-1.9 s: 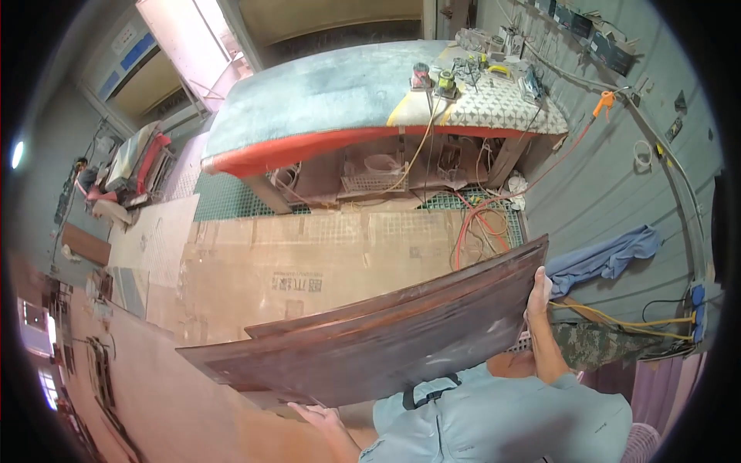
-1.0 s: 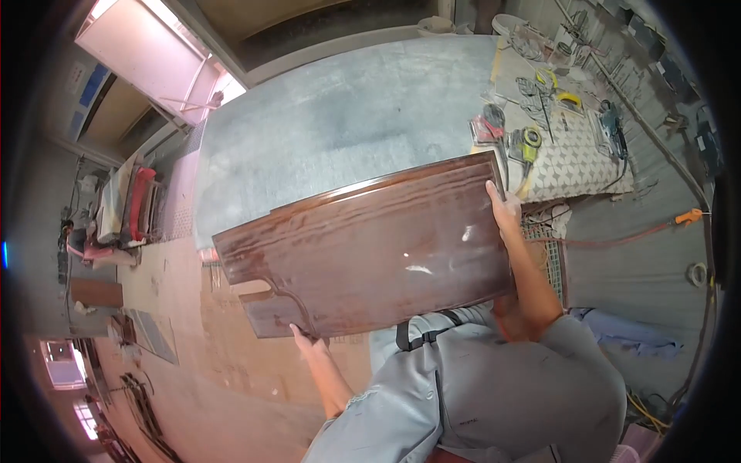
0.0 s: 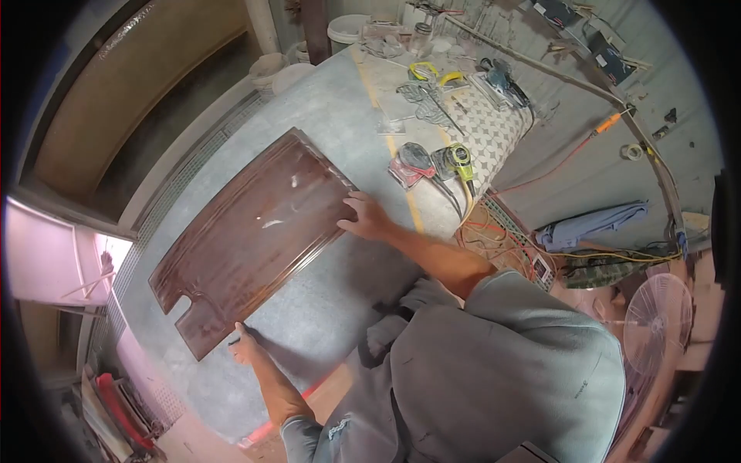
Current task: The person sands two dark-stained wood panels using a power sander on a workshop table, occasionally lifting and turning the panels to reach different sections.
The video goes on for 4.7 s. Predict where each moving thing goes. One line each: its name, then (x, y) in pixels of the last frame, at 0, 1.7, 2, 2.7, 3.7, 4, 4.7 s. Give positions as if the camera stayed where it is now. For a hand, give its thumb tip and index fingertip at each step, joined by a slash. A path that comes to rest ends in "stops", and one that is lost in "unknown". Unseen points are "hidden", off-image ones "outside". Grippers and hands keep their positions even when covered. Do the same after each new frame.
dark-stained notched wood panel: (255, 241) (252, 244) (252, 244) (252, 244) (253, 246) (258, 238) (309, 307)
dark-stained notched wood panel: (226, 199) hidden hidden hidden hidden (241, 231) (241, 231)
small red and grey palm sander: (412, 164) (382, 390) (406, 396) (407, 423) (381, 424) stops
small lime-green palm sander: (454, 162) (454, 199) (398, 371) hidden hidden hidden hidden
left hand: (240, 323)/(237, 347) (382, 409)/(389, 403) (397, 410)/(402, 402) (414, 445)/(416, 448) (274, 333)/(284, 326) (255, 298)/(262, 293) (317, 373)/(317, 361)
right hand: (344, 217)/(352, 195) (449, 201)/(454, 214) (420, 366)/(422, 364) (413, 313)/(417, 312) (344, 185)/(357, 185) (345, 190)/(354, 192) (386, 235)/(391, 239)

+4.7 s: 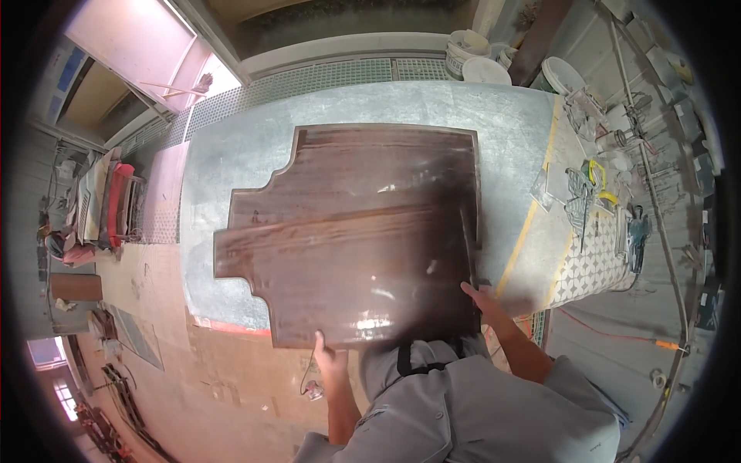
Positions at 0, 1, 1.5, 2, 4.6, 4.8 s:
dark-stained notched wood panel: (359, 275) (345, 290) (364, 279) (356, 275) (356, 283) (356, 283)
large dark teal-grey sheet sander: (634, 240) (634, 240) (634, 240) (634, 240) (456, 237) (377, 247)
left hand: (317, 330)/(325, 319) (317, 349)/(328, 337) (316, 334)/(328, 327) (333, 333)/(340, 326) (417, 210)/(416, 213) (342, 214)/(341, 220)
right hand: (467, 277)/(466, 281) (445, 244)/(454, 239) (451, 273)/(469, 259) (582, 284)/(588, 283) (465, 259)/(460, 239) (399, 260)/(395, 244)

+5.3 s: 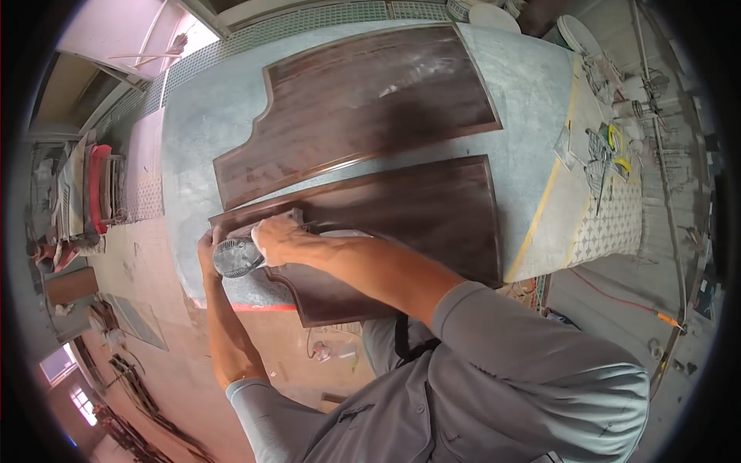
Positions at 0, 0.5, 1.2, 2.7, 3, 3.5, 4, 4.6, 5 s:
large dark teal-grey sheet sander: (241, 255) (450, 182) (278, 220) (484, 243) (453, 160) (488, 258) (498, 283) (403, 325) (513, 285)
left hand: (220, 224)/(227, 233) (427, 154)/(411, 154) (255, 194)/(256, 202) (442, 210)/(434, 223) (435, 138)/(421, 150) (460, 230)/(448, 239) (478, 252)/(466, 256) (367, 281)/(362, 294) (490, 262)/(477, 270)
right hand: (276, 252)/(274, 244) (474, 200)/(463, 171) (316, 218)/(310, 208) (505, 241)/(496, 233) (496, 172)/(487, 160) (505, 260)/(489, 229) (513, 287)/(501, 257) (426, 320)/(417, 299) (524, 293)/(511, 261)

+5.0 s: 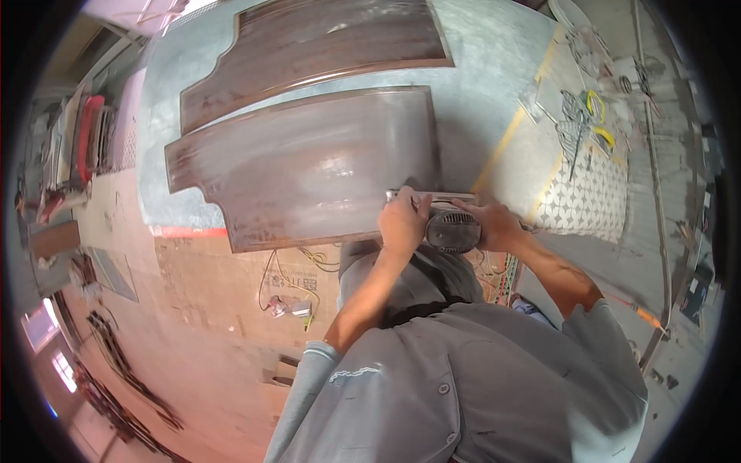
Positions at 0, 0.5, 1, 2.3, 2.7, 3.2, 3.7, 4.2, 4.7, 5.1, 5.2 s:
large dark teal-grey sheet sander: (452, 228) (253, 255) (305, 235) (305, 233) (442, 203) (221, 221) (290, 199) (444, 171) (202, 207) (239, 170) (263, 159)
left hand: (424, 197)/(408, 204) (229, 233)/(231, 246) (273, 213)/(272, 224) (274, 210)/(271, 221) (407, 173)/(394, 178) (205, 190)/(204, 204) (278, 157)/(265, 170) (418, 136)/(403, 139) (190, 172)/(189, 188) (229, 134)/(220, 150) (254, 121)/(241, 136)
right hand: (466, 241)/(448, 197) (278, 247)/(261, 228) (334, 234)/(306, 204) (331, 231)/(305, 206) (453, 216)/(436, 180) (249, 224)/(238, 193) (319, 218)/(313, 174) (456, 193)/(454, 161) (232, 205)/(228, 179) (273, 175)/(267, 150) (299, 167)/(290, 138)

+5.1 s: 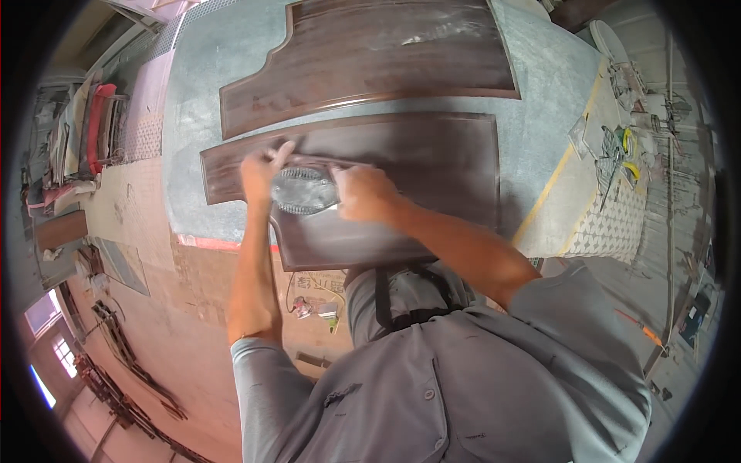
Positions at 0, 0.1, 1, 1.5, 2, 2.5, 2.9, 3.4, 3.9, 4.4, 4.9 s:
large dark teal-grey sheet sander: (306, 190) (335, 180) (291, 180) (285, 219) (459, 241) (283, 233) (425, 257) (323, 218) (195, 177) (395, 157) (379, 147)
left hand: (292, 147)/(278, 163) (324, 137)/(306, 151) (267, 154)/(263, 172) (260, 187)/(257, 205) (424, 218)/(414, 229) (255, 207)/(257, 226) (390, 236)/(382, 252) (290, 187)/(286, 204) (180, 154)/(181, 170) (366, 117)/(356, 127) (347, 105)/(338, 117)
right hand: (349, 200)/(339, 170) (378, 194)/(366, 160) (323, 190)/(306, 163) (323, 216)/(306, 193) (480, 247)/(454, 209) (316, 228)/(314, 219) (455, 260)/(424, 225) (353, 224)/(327, 191) (221, 175)/(221, 167) (416, 181)/(407, 150) (404, 172)/(398, 148)

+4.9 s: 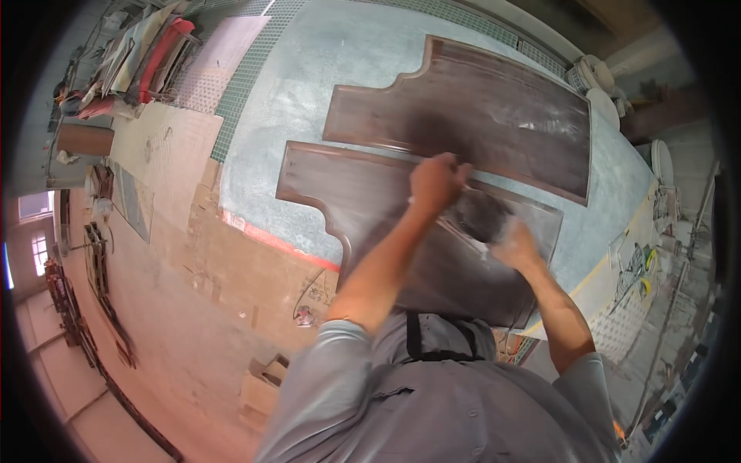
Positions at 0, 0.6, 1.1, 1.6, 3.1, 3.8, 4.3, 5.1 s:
large dark teal-grey sheet sander: (478, 216) (285, 162) (471, 205) (491, 236) (296, 153) (456, 248) (269, 177) (548, 226)
left hand: (466, 168)/(451, 174) (278, 125)/(272, 141) (469, 156)/(449, 160) (489, 186)/(473, 190) (286, 116)/(279, 133) (440, 200)/(426, 209) (258, 139)/(255, 156) (540, 187)/(525, 188)
right hand: (490, 246)/(490, 222) (322, 176)/(324, 164) (476, 237)/(481, 205) (494, 262)/(497, 245) (325, 171)/(325, 152) (474, 273)/(475, 245) (302, 187)/(301, 169) (547, 253)/(551, 230)

